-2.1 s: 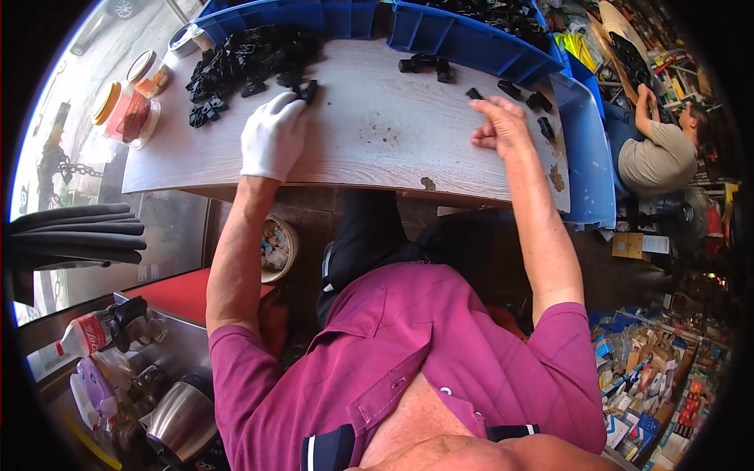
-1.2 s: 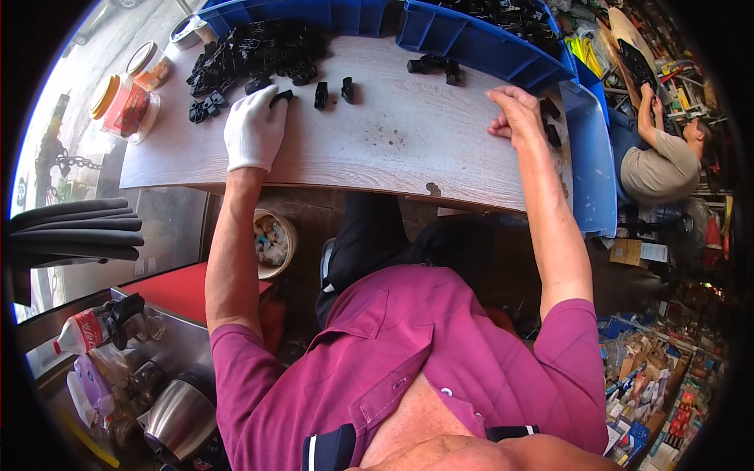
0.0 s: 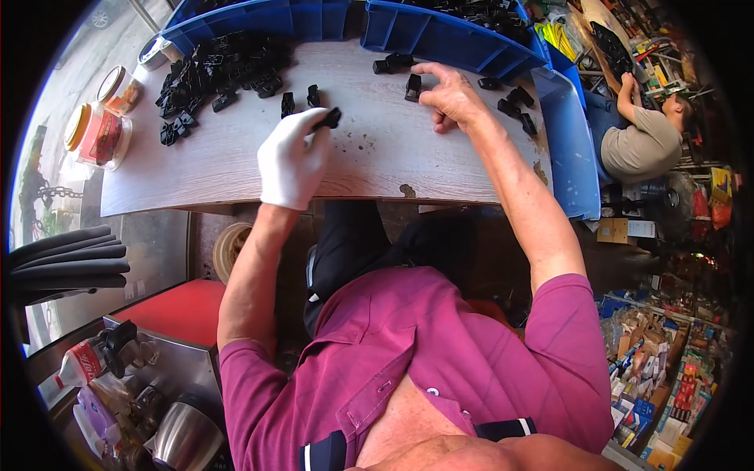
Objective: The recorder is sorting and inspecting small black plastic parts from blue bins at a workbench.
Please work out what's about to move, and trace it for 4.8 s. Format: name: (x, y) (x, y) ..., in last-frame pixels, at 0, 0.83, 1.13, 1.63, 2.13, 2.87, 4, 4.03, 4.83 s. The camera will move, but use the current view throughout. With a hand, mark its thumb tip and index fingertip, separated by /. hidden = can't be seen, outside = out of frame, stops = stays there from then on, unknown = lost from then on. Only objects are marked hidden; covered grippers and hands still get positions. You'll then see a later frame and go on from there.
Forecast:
black plastic clip insert: (330, 118) (405, 97) (411, 99) (403, 100) (404, 103) hidden hidden hidden hidden
black plastic clip insert: (287, 105) (287, 105) (287, 105) (287, 105) (287, 105) (295, 106) (300, 103) (303, 104) (408, 97)
black plastic buckle housing: (383, 66) (383, 66) (383, 66) (383, 66) (383, 66) (383, 66) (389, 94) (389, 95) (415, 95)
left hand: (321, 128)/(322, 111) (392, 95)/(407, 84) (396, 98)/(414, 86) (391, 100)/(407, 92) (390, 111)/(404, 98) (291, 116)/(291, 102) (297, 113)/(297, 98) (300, 114)/(300, 98) (386, 106)/(405, 93)
right hand: (419, 99)/(414, 74) (415, 107)/(410, 91) (416, 109)/(410, 95) (413, 109)/(409, 98) (410, 111)/(406, 97) (475, 81)/(484, 81) (390, 105)/(398, 92) (391, 107)/(398, 94) (406, 105)/(400, 93)

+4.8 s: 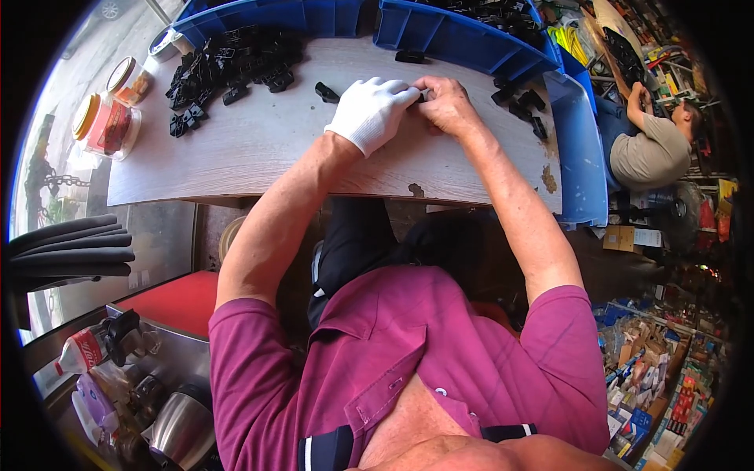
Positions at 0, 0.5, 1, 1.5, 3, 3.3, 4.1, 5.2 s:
black plastic clip insert: (326, 92) (332, 92) (336, 92) (370, 110) (392, 91) (391, 92) (410, 95) (406, 94)
black plastic buckle housing: (410, 57) (410, 57) (410, 57) (410, 57) (415, 88) (404, 87) (416, 95) (415, 97)
left hand: (396, 105)/(416, 92) (357, 103)/(378, 78) (327, 94)/(328, 81) (360, 116)/(363, 107) (381, 94)/(390, 84) (379, 95)/(389, 83) (388, 97)/(404, 87) (384, 106)/(398, 85)
right hand: (417, 105)/(411, 91) (409, 105)/(415, 95) (496, 95)/(503, 96) (450, 74)/(460, 65) (401, 97)/(406, 83) (394, 103)/(390, 83) (403, 106)/(399, 93) (405, 104)/(409, 94)

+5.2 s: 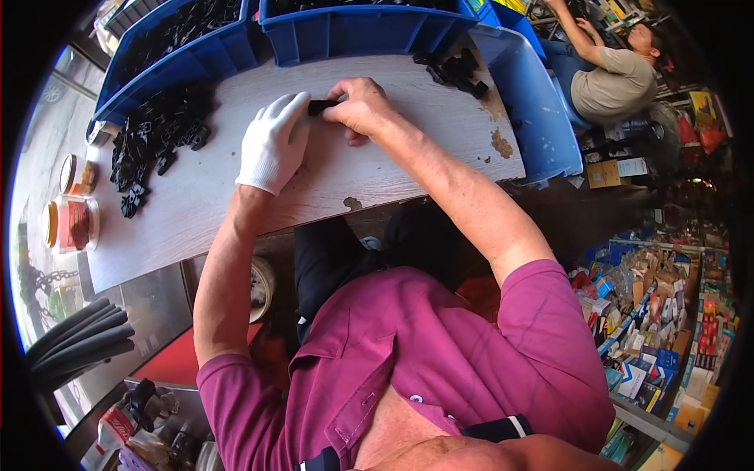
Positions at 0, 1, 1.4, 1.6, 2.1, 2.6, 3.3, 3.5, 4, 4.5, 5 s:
left hand: (304, 124)/(311, 99) (301, 120)/(304, 109) (301, 120)/(304, 109) (301, 117)/(303, 110) (299, 110)/(299, 106) (318, 129)/(322, 113) (431, 5)/outside outside outside outside outside
right hand: (327, 113)/(330, 101) (493, 73)/(495, 75) (487, 87)/(487, 86) (483, 91)/(485, 90) (485, 90)/(485, 90) (495, 73)/(497, 76) (469, 56)/(480, 62) (468, 52)/(476, 58) (461, 54)/(470, 57) stops

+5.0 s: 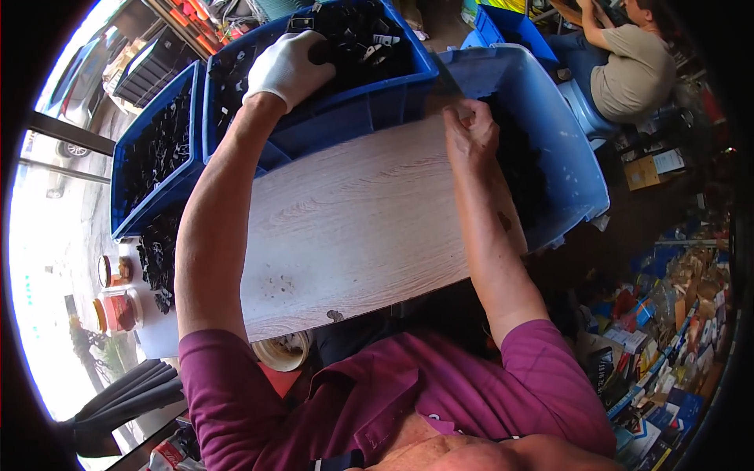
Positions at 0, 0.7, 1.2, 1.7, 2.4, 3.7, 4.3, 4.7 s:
handful of black plastic parts: (322, 52) (328, 33) (299, 24) (335, 146) (342, 168) stops
left hand: (331, 63)/(325, 38) (338, 54)/(325, 35) (314, 39)/(296, 26) (348, 156)/(333, 134) (305, 173)/(306, 158) (263, 111)/(261, 87) (321, 36)/(308, 0) (327, 45)/(330, 14)
right hand: (448, 107)/(461, 106) (461, 99)/(475, 98) (464, 98)/(474, 98) (467, 100)/(478, 99) (452, 102)/(465, 98) (448, 103)/(462, 100) stops

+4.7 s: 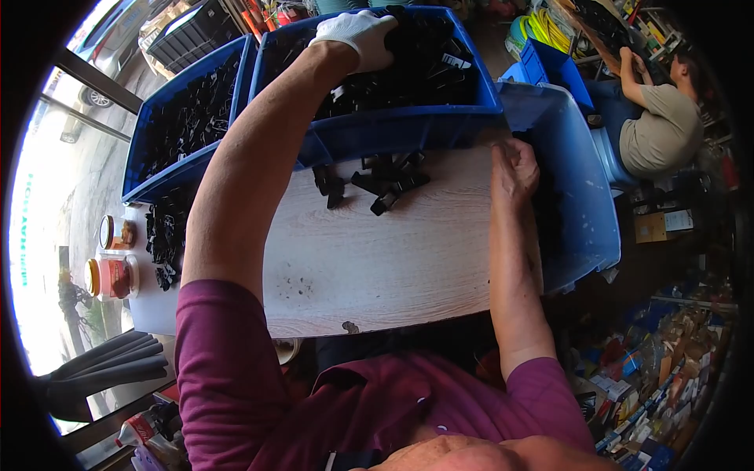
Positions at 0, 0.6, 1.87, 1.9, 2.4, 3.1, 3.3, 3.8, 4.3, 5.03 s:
handful of black plastic parts: (397, 35) (394, 48) (400, 176) (385, 182) stops
handful of black plastic parts: hidden hidden hidden hidden hidden (342, 79) (344, 77) (356, 70) (368, 62) (333, 45)
left hand: (386, 50)/(395, 19) (376, 53)/(385, 33) (390, 174)/(392, 144) (388, 171)/(391, 143) (318, 97)/(293, 60) (346, 90)/(344, 61) (343, 88)/(346, 63) (352, 91)/(357, 65) (356, 83)/(361, 66) (342, 50)/(337, 33)

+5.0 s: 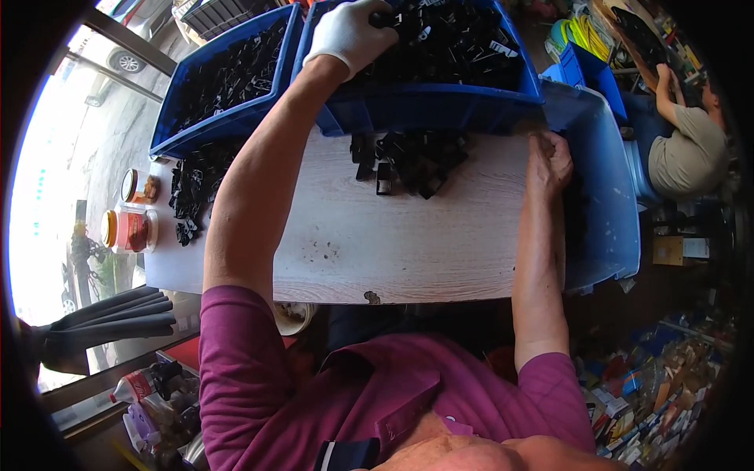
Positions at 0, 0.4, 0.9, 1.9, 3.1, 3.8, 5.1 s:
handful of black plastic parts: (384, 20) (399, 77) (395, 138) (378, 162) (378, 162) (378, 162) hidden
handful of black plastic parts: hidden hidden hidden (371, 14) (387, 23) (394, 25) (393, 157)
left hand: (393, 24)/(389, 8) (413, 80)/(417, 48) (412, 156)/(416, 135) (384, 27)/outside (378, 32)/(382, 8) (381, 32)/(390, 15) (406, 154)/(413, 132)

